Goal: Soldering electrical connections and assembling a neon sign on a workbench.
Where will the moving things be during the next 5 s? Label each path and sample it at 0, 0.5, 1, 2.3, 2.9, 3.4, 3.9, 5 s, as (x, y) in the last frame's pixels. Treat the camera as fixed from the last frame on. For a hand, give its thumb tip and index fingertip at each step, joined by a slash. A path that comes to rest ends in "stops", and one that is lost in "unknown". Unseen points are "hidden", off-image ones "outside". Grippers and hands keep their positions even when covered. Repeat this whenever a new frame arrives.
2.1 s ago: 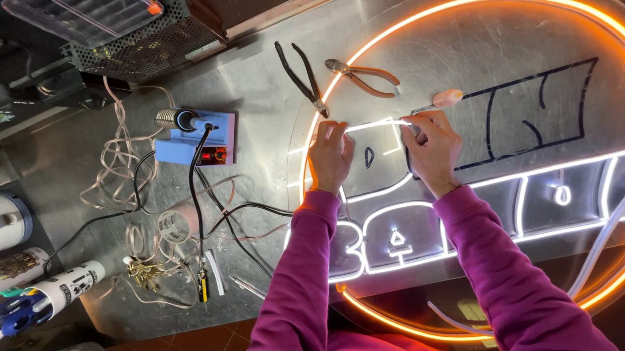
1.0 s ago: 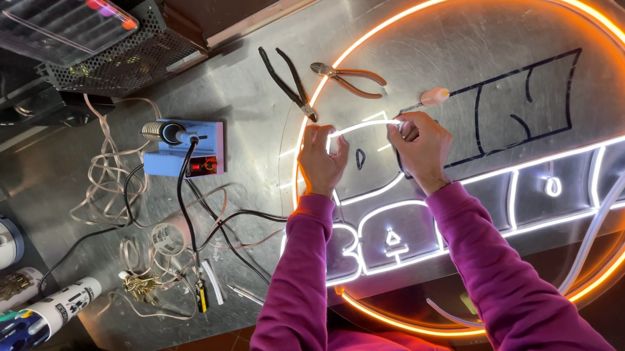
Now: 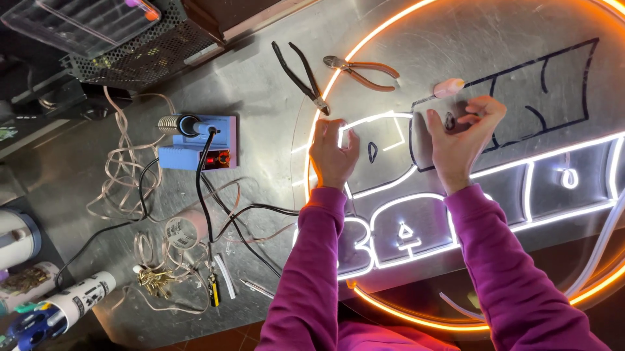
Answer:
small glue bottle: (448, 88) (448, 90) (398, 147) (370, 152) (369, 151) (376, 148) (407, 142) (488, 71)
left hand: (350, 131)/(347, 125) (341, 142)/(342, 126) (339, 129)/(340, 126) (331, 132)/(341, 127) (330, 132)/(340, 127) (331, 134)/(340, 128) (331, 133)/(341, 127) (345, 139)/(343, 125)
right hand: (428, 111)/(470, 104) (424, 99)/(457, 76) (387, 145)/(403, 125) (357, 151)/(368, 140) (355, 150)/(366, 138) (363, 146)/(375, 135) (393, 139)/(409, 129) (475, 82)/(493, 58)

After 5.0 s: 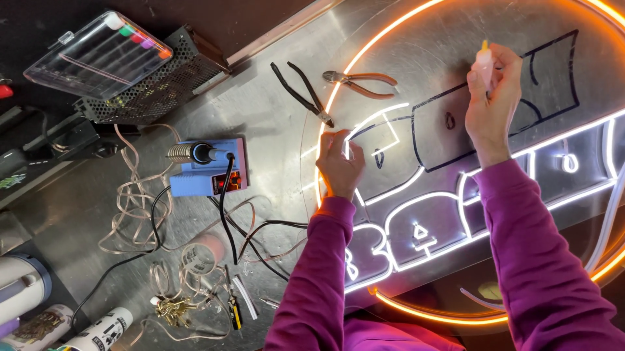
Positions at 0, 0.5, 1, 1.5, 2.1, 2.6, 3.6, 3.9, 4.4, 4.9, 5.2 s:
small glue bottle: (484, 66) (476, 57) (467, 58) stops
left hand: (352, 144)/(349, 131) (352, 143)/(349, 133) (349, 140)/(349, 134) (349, 142)/(350, 136) (352, 145)/(349, 134) (350, 144)/(350, 135) (350, 140)/(352, 135) (353, 140)/(353, 132) (349, 137)/(373, 120) (344, 133)/(373, 123) (348, 132)/(372, 119)
right hand: (473, 78)/(488, 53) (458, 72)/(483, 41) (408, 124)/(407, 117) (409, 117)/(405, 114) (407, 116)/(404, 116) stops

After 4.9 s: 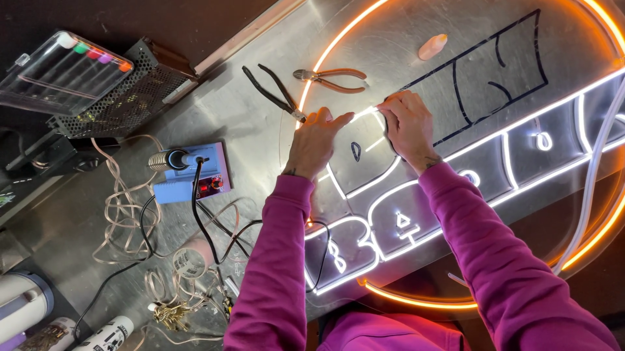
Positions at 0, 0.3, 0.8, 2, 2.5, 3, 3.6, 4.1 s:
left hand: (324, 131)/(352, 119) (327, 130)/(350, 115) (325, 133)/(342, 121) (327, 134)/(336, 122) (336, 138)/(354, 111) (339, 140)/(363, 106) stops

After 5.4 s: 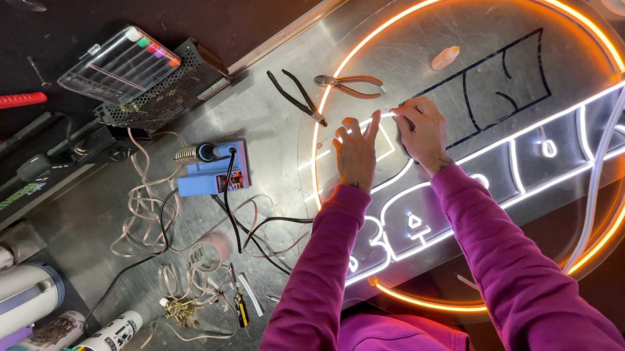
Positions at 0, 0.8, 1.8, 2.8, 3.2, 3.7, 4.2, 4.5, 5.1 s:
left hand: (358, 141)/(376, 109) (346, 146)/(356, 124) (344, 135)/(345, 133) (345, 151)/(338, 127) (346, 149)/(347, 128) (348, 138)/(378, 115) (352, 136)/(387, 110) (355, 136)/(387, 110) (362, 132)/(389, 110)
right hand: (393, 113)/(391, 112) (395, 113)/(393, 118) (395, 114)/(393, 118) (396, 113)/(394, 118) (396, 114)/(394, 118) (394, 113)/(392, 117) (392, 113)/(390, 114) (392, 113)/(390, 112) (439, 151)/(440, 132)

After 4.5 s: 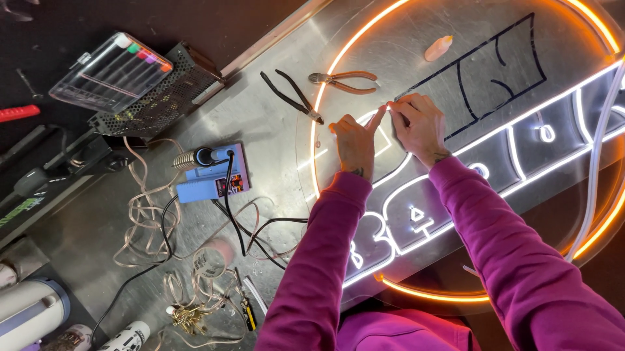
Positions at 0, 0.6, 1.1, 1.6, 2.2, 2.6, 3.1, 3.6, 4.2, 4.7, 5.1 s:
short glowing white neon strip: (363, 119) (369, 112) (372, 108) (378, 106) (381, 117) (381, 110) (390, 113) (389, 117) stops
left hand: (354, 132)/(385, 104) (362, 128)/(388, 105) (366, 131)/(389, 103) (378, 117)/(380, 109) (379, 130)/(403, 103) (381, 123)/(400, 102) (387, 131)/(405, 98) (370, 132)/(370, 113) (371, 129)/(372, 123) stops
right hand: (392, 107)/(390, 106) (441, 142)/(442, 123) (521, 231)/(525, 212) (613, 235)/(608, 217) outside (534, 153)/(527, 145) (416, 101)/(417, 104) stops

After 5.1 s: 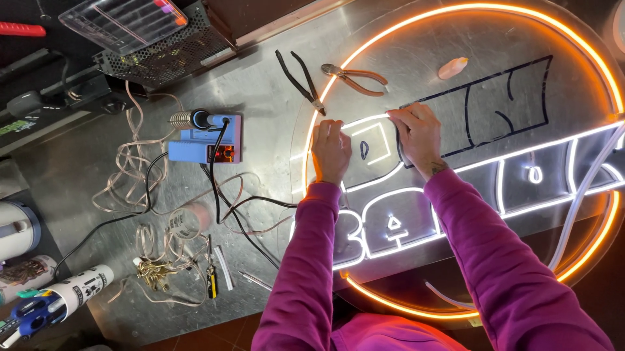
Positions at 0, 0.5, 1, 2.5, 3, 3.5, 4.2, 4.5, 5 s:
left hand: (343, 128)/(345, 125) (350, 124)/(344, 127) (347, 131)/(346, 118) (352, 121)/(357, 110) (351, 122)/(356, 114) (363, 128)/(363, 106) (364, 130)/(377, 105) stops

